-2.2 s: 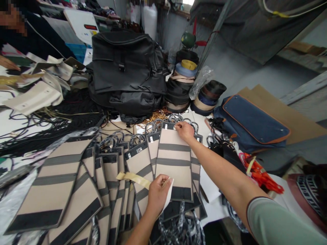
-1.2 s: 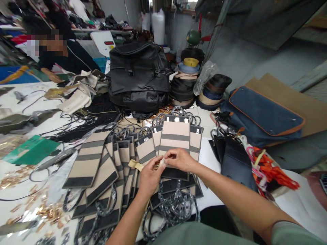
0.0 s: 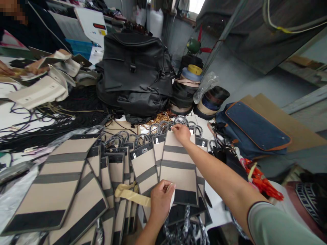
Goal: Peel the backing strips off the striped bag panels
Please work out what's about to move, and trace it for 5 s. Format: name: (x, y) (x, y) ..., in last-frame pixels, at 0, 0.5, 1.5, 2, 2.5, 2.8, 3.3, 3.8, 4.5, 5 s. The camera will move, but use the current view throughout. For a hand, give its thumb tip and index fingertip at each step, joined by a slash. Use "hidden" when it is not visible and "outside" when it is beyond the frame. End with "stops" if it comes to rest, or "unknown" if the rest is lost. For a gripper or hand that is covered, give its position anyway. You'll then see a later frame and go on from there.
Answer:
tape strip with yellow backing: (137, 197) (136, 200) (172, 227) outside hidden outside (180, 231) (172, 198) (171, 183) (173, 183)
striped bag panel with black reverse: (179, 167) (179, 167) (234, 158) (242, 176) (240, 179) (240, 179) (240, 179) (240, 179) (240, 179) hidden
left hand: (175, 184)/(174, 190) (173, 184)/(172, 189) (207, 215)/(194, 213) unknown
right hand: (173, 128)/(173, 129) (179, 129)/(177, 127) (259, 147)/(248, 146) (258, 172)/(255, 168) unknown

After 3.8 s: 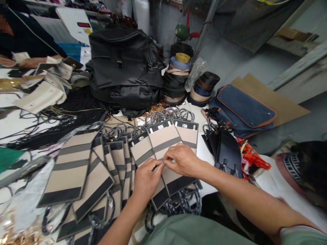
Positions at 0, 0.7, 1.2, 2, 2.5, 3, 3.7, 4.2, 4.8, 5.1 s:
tape strip with yellow backing: (159, 165) (164, 160) (163, 159) (158, 156) (141, 169) (137, 165) (147, 168) (137, 196) (154, 160) (150, 158)
left hand: (164, 164)/(165, 167) (167, 159)/(168, 161) (164, 155)/(163, 161) (161, 157)/(161, 161) (167, 159)/(167, 163) (163, 157)/(161, 162) (147, 160)/(144, 172) (150, 161)/(148, 163) (154, 160)/(156, 161) (154, 156)/(155, 157)
right hand: (165, 162)/(166, 163) (167, 122)/(168, 123) (171, 118)/(171, 114) (164, 152)/(162, 152) (159, 126)/(158, 127) (162, 121)/(160, 117) (146, 160)/(144, 159) (150, 159)/(145, 159) (149, 135)/(149, 137) (148, 127)/(149, 129)

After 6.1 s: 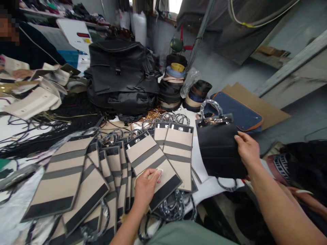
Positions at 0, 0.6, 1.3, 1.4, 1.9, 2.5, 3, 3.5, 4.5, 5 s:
tape strip with yellow backing: (158, 174) (160, 193) (163, 163) (167, 162) (149, 174) (161, 183) (155, 214) (154, 214) (164, 180) (143, 180)
striped bag panel with black reverse: (220, 150) (222, 159) stops
left hand: (161, 171)/(159, 176) (165, 173)/(162, 181) (165, 166)/(166, 167) (168, 165)/(169, 167) (172, 162)/(170, 166) (169, 167)/(166, 167) (174, 167)/(169, 171) (174, 170)/(175, 168) (173, 162)/(170, 167) (173, 164)/(171, 169)
right hand: (236, 136)/(236, 133) (163, 177)/(161, 175) (167, 162)/(167, 164) (174, 152)/(174, 154) (189, 129)/(189, 130) (197, 131)/(198, 132) (183, 155)/(180, 149) (176, 167)/(174, 168) (193, 131)/(192, 133) (180, 129)/(181, 128)

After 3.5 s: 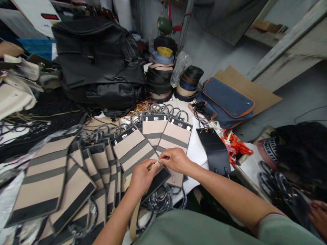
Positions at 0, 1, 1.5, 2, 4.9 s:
tape strip with yellow backing: (136, 211) (150, 175) (128, 177) (124, 180) (130, 210)
left hand: (159, 165)/(161, 162) (160, 155)/(158, 161) (160, 158)/(158, 162) (160, 155)/(157, 160) (157, 163)/(150, 178)
right hand: (161, 162)/(159, 162) (181, 122)/(181, 124) (169, 121)/(170, 120) (175, 121)/(177, 119) unknown

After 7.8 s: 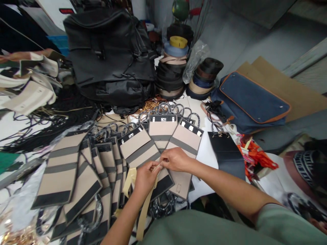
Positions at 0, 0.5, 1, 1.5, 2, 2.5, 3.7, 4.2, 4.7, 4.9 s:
tape strip with yellow backing: (145, 204) (151, 199) (145, 203) (141, 206) (139, 213) (123, 177) (128, 208) (123, 231) (124, 232) (120, 227)
left hand: (162, 166)/(160, 168) (164, 166)/(163, 169) (160, 164)/(158, 168) (151, 168)/(149, 169) (150, 171)/(149, 174) (147, 168)/(149, 171) (129, 171)/(130, 172) (121, 197)/(118, 186) (102, 211)/(90, 228) (111, 193)/(102, 209)
right hand: (163, 163)/(161, 164) (172, 118)/(172, 120) (176, 114)/(175, 114) (150, 171)/(150, 169) (151, 170)/(149, 170) (155, 149)/(154, 151) (138, 156)/(139, 151) (119, 204)/(122, 200) (123, 217)/(118, 211) (119, 232)/(121, 230)

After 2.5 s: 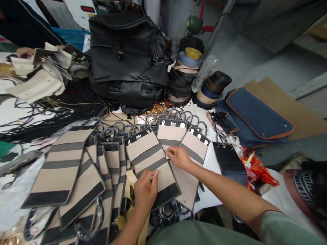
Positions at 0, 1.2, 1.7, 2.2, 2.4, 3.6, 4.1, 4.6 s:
tape strip with yellow backing: (133, 180) (138, 215) (135, 241) (142, 243) (138, 236) (134, 200) (127, 194) (133, 205)
left hand: (159, 173)/(159, 176) (141, 174)/(140, 175) (137, 202)/(130, 189) (127, 217)/(111, 235) (132, 197)/(120, 214) (121, 212)/(119, 203) (127, 184)/(122, 193) (126, 191)/(126, 202)
right hand: (166, 154)/(164, 156) (151, 159)/(151, 154) (131, 210)/(133, 206) (139, 225)/(132, 218) (139, 242)/(138, 240) (142, 199)/(134, 189) (139, 198)/(131, 190) (136, 206)/(138, 213)

